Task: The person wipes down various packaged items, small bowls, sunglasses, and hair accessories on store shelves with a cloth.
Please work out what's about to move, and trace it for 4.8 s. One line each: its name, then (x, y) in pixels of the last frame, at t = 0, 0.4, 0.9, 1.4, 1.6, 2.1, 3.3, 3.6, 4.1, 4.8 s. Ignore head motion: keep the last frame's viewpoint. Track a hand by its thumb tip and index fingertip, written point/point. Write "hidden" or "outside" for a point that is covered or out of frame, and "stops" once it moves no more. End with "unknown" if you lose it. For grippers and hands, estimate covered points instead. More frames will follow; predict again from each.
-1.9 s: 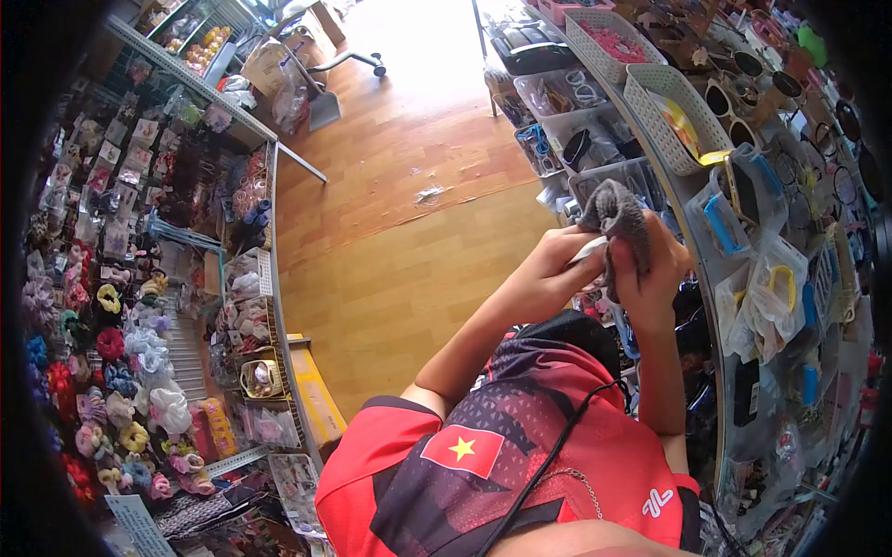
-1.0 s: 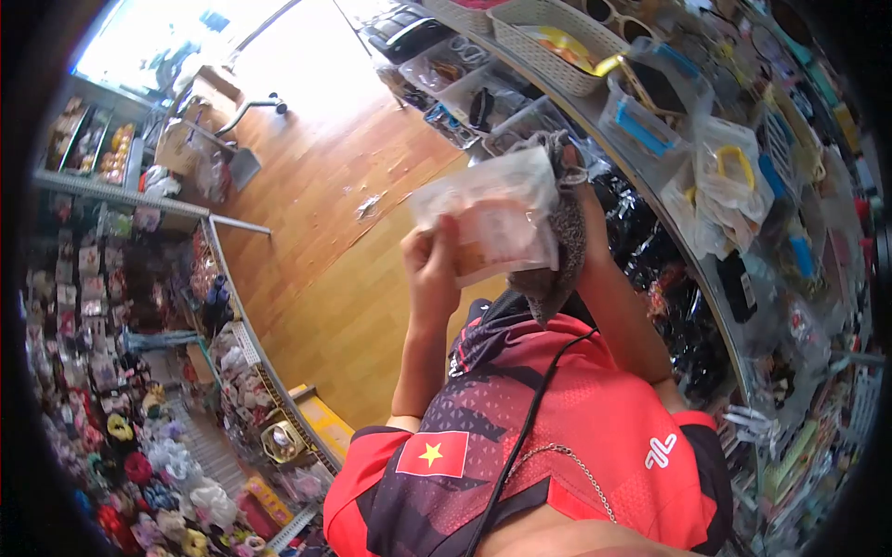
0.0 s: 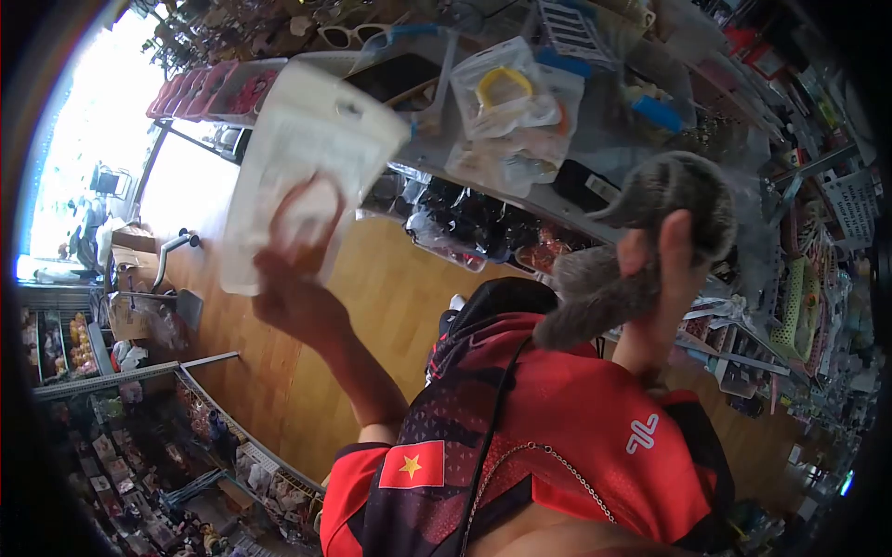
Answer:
grey cleaning cloth: (648, 244) (711, 273) (732, 286) (764, 318) (773, 330) (763, 336) (443, 243) (366, 156) (299, 145) (290, 188)
packet with orange wristband: (309, 181) (505, 82) (482, 79) stops
packet with green wristband: hidden hidden hidden hidden hidden hidden (400, 203) (400, 249) (333, 232) (278, 253)
left hand: (274, 247)/(291, 230) (546, 128)/(539, 82) (552, 103)/(532, 65) unknown
right hand: (653, 218)/(642, 186) (738, 256)/(721, 232) (751, 270)/(743, 246) (789, 305)/(776, 285) (803, 313)/(785, 293) (787, 324)/(775, 301) (475, 294)/(430, 258) (402, 224)/(368, 176) (326, 189)/(315, 149) (307, 238)/(291, 193)

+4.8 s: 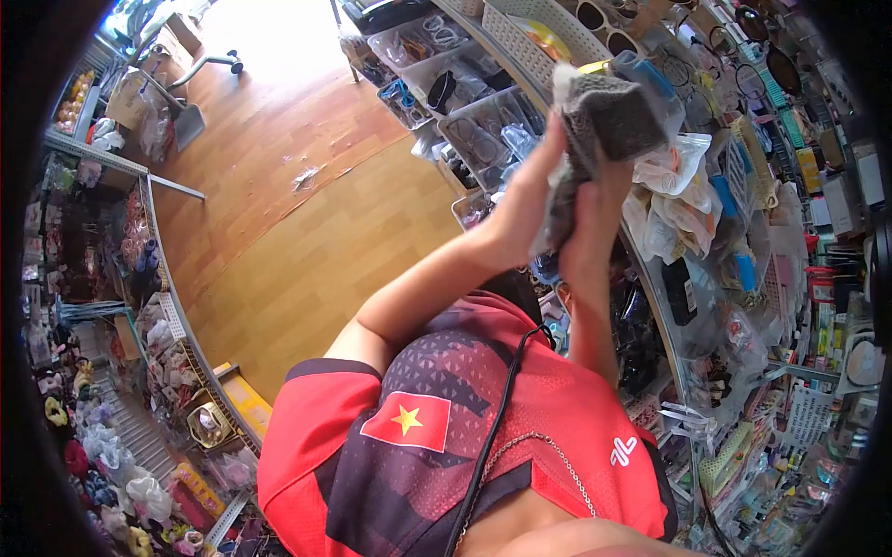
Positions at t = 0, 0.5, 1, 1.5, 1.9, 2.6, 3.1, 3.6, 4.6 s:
grey cleaning cloth: (608, 128) (602, 140) (607, 255) (665, 194) (590, 212) (632, 204) (599, 198) (579, 209) (741, 404)
packet with green wristband: (560, 167) (573, 179) (583, 165) (577, 262) (573, 161) (569, 241) (558, 212) (539, 171) (733, 276)
left hand: (544, 114)/(601, 122) (549, 155)/(598, 159) (583, 159)/(535, 92) (559, 233)/(627, 208) (529, 228)/(546, 179) (570, 267)/(555, 185) (551, 220)/(544, 196) (536, 196)/(528, 176) (713, 278)/(717, 243)
right hand: (590, 181)/(583, 123) (584, 200)/(583, 138) (658, 235)/(621, 186) (627, 225)/(640, 169) (552, 251)/(566, 202) (623, 205)/(645, 163) (624, 189)/(624, 179) (579, 198)/(596, 171) (756, 417)/(756, 397)

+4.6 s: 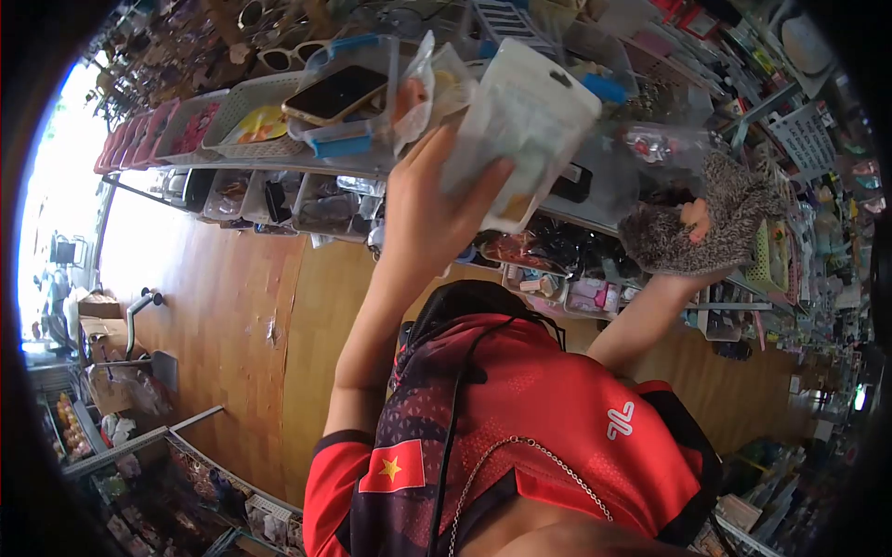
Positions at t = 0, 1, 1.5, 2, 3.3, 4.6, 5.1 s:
grey cleaning cloth: (704, 220) (748, 227) (738, 235) (754, 251) (543, 163) (471, 100) (491, 59)
packet with green wristband: (519, 135) (557, 138) stops
packet with pink wristband: hidden hidden hidden hidden (587, 121) (501, 173) (488, 162)
left hand: (487, 168)/(457, 134) (697, 6)/outside unknown
right hand: (737, 217)/(716, 197) (767, 241)/(768, 228) (727, 244)/(746, 234) (745, 240)/(770, 240) (565, 231)/(558, 191) (464, 162)/(470, 133) (473, 142)/(464, 90)

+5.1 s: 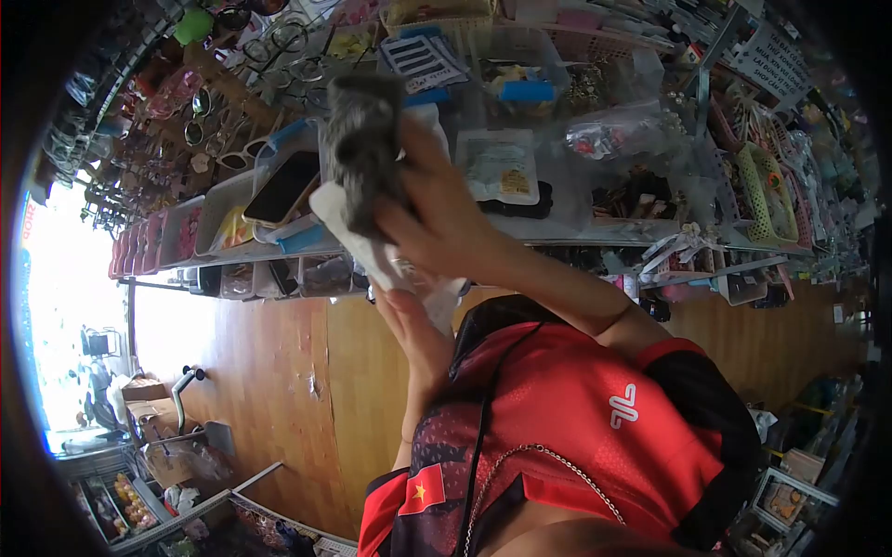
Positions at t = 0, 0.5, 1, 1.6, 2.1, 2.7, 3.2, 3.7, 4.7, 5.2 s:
grey cleaning cloth: (365, 150) (390, 136) (403, 235) (427, 233) (422, 233) (426, 228) (425, 228) (388, 250) (336, 282) (296, 336)
packet with pink wristband: (390, 251) (415, 241) (378, 221) (394, 165) (356, 175) (362, 169) (362, 203) (337, 283) (247, 343) (243, 349)
left hand: (360, 295)/(368, 235) (388, 267)/(384, 215) (404, 279)/(370, 226) (403, 283)/(377, 224) (355, 280)/(343, 187) (367, 266)/(369, 199) (397, 272)/(348, 214) (382, 348)/(335, 256) (247, 360)/(236, 338) (252, 398)/(246, 329)
right hand: (373, 237)/(353, 190) (408, 191)/(385, 151) (428, 245)/(397, 186) (448, 248)/(423, 224) (442, 269)/(415, 253) (437, 270)/(411, 229) (424, 262)/(403, 249) (416, 255)/(410, 213) (318, 289)/(307, 257) (302, 363)/(287, 328)

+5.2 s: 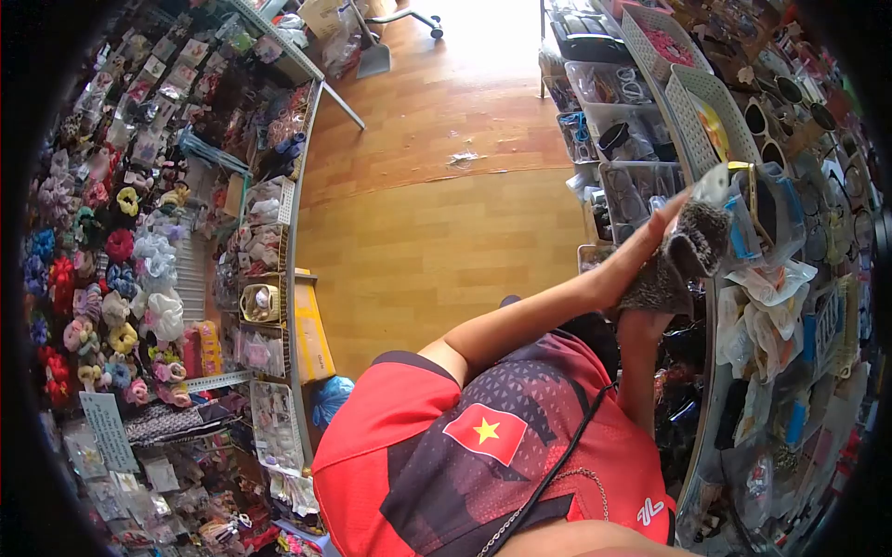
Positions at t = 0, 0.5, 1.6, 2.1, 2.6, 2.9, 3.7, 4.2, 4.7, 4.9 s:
grey cleaning cloth: (683, 253) hidden hidden (771, 207) (749, 237) (739, 261) (793, 309) (707, 315) (756, 468) (731, 528)
packet with pink wristband: (697, 202) (719, 186) (743, 193) (729, 250) (702, 247) (700, 204) (683, 263) (661, 306) (707, 439) (749, 375)
left hand: (658, 216)/(692, 189) (700, 263)/(713, 166) (715, 268)/(744, 177) (701, 329)/(738, 217) (698, 318)/(718, 218) (687, 268)/(705, 205) (654, 256)/(662, 240) (655, 320)/(669, 306) (683, 415)/(693, 400) (744, 385)/(752, 370)
right hand: (659, 262)/(680, 233) (659, 237)/(682, 214) (679, 214)/(703, 186) (699, 218)/(723, 191) (732, 242)/(753, 221) (742, 248)/(739, 218) (787, 291)/(791, 283) (696, 299)/(719, 292) (761, 452)/(764, 455) (751, 540)/(752, 531)

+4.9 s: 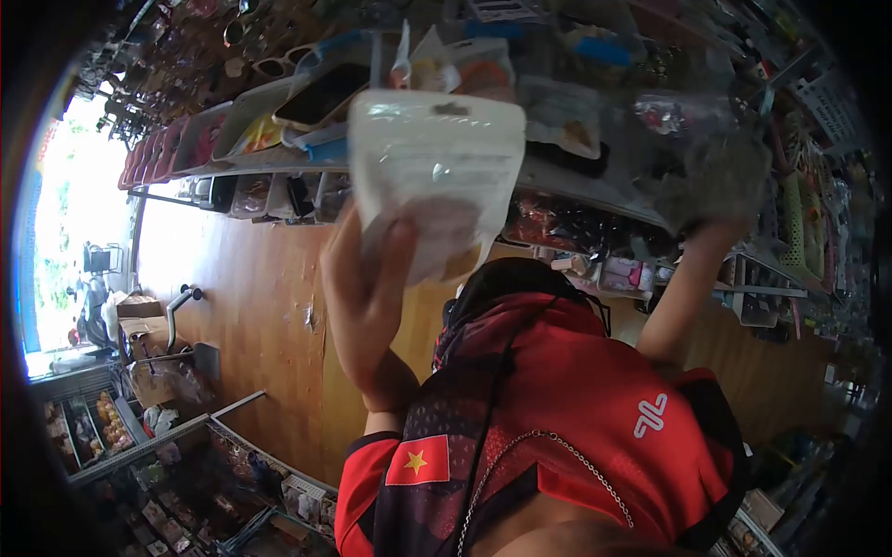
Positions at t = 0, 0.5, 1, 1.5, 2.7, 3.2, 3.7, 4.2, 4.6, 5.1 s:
grey cleaning cloth: (708, 174) (769, 233) (784, 227) (777, 224) (765, 224) (776, 230) (733, 171) (565, 178) (533, 162) (444, 200)
packet with pink wristband: (432, 184) (577, 117) (587, 119) stops
packet with yellow wristband: hidden hidden hidden hidden hidden hidden hidden (480, 95) (486, 80) (382, 123)
left hand: (411, 222)/(408, 197) (586, 107)/(561, 70) unknown
right hand: (737, 145)/(727, 136) (802, 208)/(789, 180) (817, 222)/(807, 188) (805, 224)/(795, 192) (779, 225)/(770, 202) (805, 229)/(785, 220) (745, 169)/(730, 142) (566, 163)/(573, 106) (514, 175)/(537, 115) (443, 173)/(454, 110)

